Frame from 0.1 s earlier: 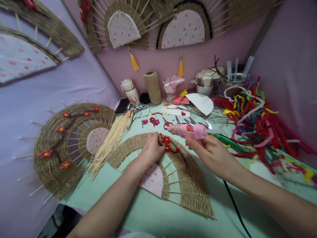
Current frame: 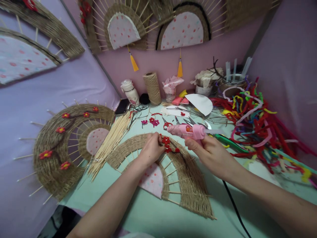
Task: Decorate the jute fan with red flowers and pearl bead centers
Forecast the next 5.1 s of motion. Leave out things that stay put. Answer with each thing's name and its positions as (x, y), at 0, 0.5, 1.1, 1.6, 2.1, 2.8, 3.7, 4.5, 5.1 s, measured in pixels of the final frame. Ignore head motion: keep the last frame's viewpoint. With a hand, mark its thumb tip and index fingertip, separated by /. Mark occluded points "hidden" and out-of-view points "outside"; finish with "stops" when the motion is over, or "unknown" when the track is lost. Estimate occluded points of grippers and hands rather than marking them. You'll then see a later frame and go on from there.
pink hot glue gun: (190, 132) (190, 132) (190, 131) (191, 130) (191, 130) (191, 130) (191, 129) (226, 131) (233, 135)
jute fan with dotted center: (161, 169) (161, 169) (161, 169) (161, 169) (161, 169) (161, 169) (155, 167) (152, 164) (155, 161)
left hand: (164, 147)/(160, 143) (161, 147)/(157, 144) (161, 148)/(165, 144) (166, 148)/(169, 144) (166, 148)/(168, 148) (167, 148)/(167, 149) (138, 152)/(138, 146) (139, 146)/(142, 137) (134, 145)/(136, 140)
right hand: (185, 138)/(192, 153) (185, 138)/(185, 148) (186, 137)/(191, 149) (186, 136)/(189, 147) (186, 136)/(185, 144) (186, 136)/(190, 149) (186, 133)/(190, 145) (228, 128)/(215, 137) (233, 129)/(220, 133)

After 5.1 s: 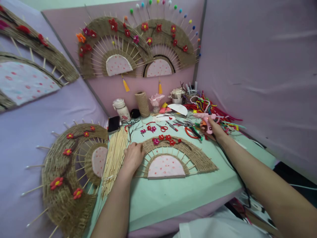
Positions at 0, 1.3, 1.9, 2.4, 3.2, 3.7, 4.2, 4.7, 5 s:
pink hot glue gun: (206, 120) hidden (207, 119) (206, 119) (205, 118) (207, 118) (229, 129) (213, 151) (211, 156)
magenta flower: (143, 132) (143, 132) (143, 132) (143, 132) (146, 128) (158, 132) (171, 145) (174, 150) (174, 152)
left hand: (144, 150)/(143, 146) (138, 146)/(136, 145) (135, 141)/(133, 140) (142, 129)/(140, 132) (146, 128)/(145, 129) (160, 130)/(155, 129) (170, 143)/(167, 142) (174, 148)/(170, 146) (175, 149)/(170, 148)

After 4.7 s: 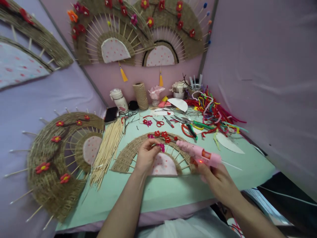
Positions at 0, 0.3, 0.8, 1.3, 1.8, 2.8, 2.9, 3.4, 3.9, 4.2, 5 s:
pink hot glue gun: (201, 154) (197, 160) (196, 160) (195, 160) (221, 141) (224, 142) stops
magenta flower: (162, 147) (160, 150) (160, 151) (160, 150) (177, 144) (188, 143) stops
left hand: (162, 146)/(158, 143) (161, 147)/(157, 146) (161, 148)/(157, 147) (162, 148)/(157, 147) (174, 142)/(173, 140) (184, 140)/(187, 140) (185, 140)/(188, 140) (182, 139)/(185, 139) (181, 139)/(183, 140) stops
right hand: (196, 161)/(186, 154) (193, 167)/(181, 162) (193, 168)/(185, 171) (191, 167)/(183, 168) (216, 146)/(209, 151) (222, 144)/(213, 149) stops

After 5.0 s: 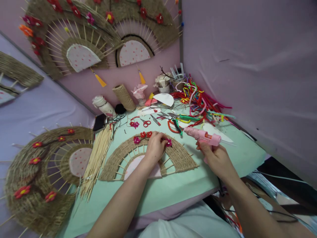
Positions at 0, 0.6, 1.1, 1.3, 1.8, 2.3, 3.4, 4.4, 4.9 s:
pink hot glue gun: (205, 137) (202, 138) (203, 137) (203, 137) (204, 138) (204, 138) hidden hidden (206, 146)
left hand: (165, 140)/(168, 140) (165, 139)/(166, 137) (167, 140)/(169, 141) (168, 141)/(168, 140) (168, 141)/(168, 141) (168, 141)/(169, 140) (125, 150)/(128, 149) (136, 152)/(138, 150) (164, 142)/(165, 141)

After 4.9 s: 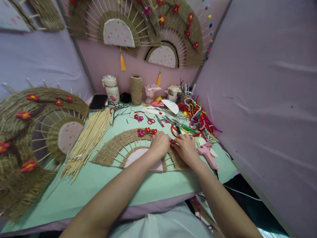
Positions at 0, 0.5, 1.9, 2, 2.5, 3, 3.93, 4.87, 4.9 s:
jute fan with dotted center: (144, 149) (144, 149) (143, 149) (143, 148) (143, 148) (155, 146) (145, 107) stops
magenta flower: (172, 142) (172, 142) (201, 82) stops
left hand: (168, 141)/(168, 141) (168, 140)/(168, 140) (116, 141)/(113, 137) (115, 141)/(112, 136) (129, 172)/(133, 169) (141, 164)/(140, 154) (136, 125)/(135, 115) stops
right hand: (172, 142)/(172, 144) (173, 141)/(172, 143) (184, 154)/(180, 151) (184, 155)/(181, 149) (186, 156)/(182, 148) (213, 156)/(203, 148) (158, 120)/(156, 118) (157, 122)/(155, 120) (157, 122)/(155, 120)

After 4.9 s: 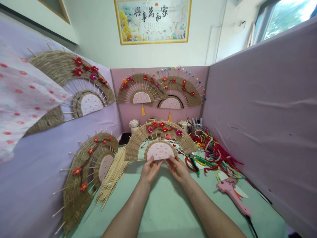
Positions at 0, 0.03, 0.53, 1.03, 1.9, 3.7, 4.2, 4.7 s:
jute fan with dotted center: (160, 140) (160, 140) (158, 140) (156, 139) (155, 138) hidden hidden (141, 184)
jute twine spool: (153, 127) (153, 127) (153, 127) (153, 127) (153, 127) (153, 127) (153, 127) (159, 138)
left hand: (154, 156)/(154, 150) (153, 156)/(153, 150) (151, 155)/(151, 149) (151, 155)/(150, 148) (148, 155)/(148, 146) unknown
right hand: (171, 153)/(169, 152) (171, 154)/(169, 152) (167, 158)/(165, 157) (163, 162)/(162, 162) (146, 167)/(146, 163) (164, 128)/(164, 126) (153, 121)/(153, 118) (161, 137)/(161, 132)

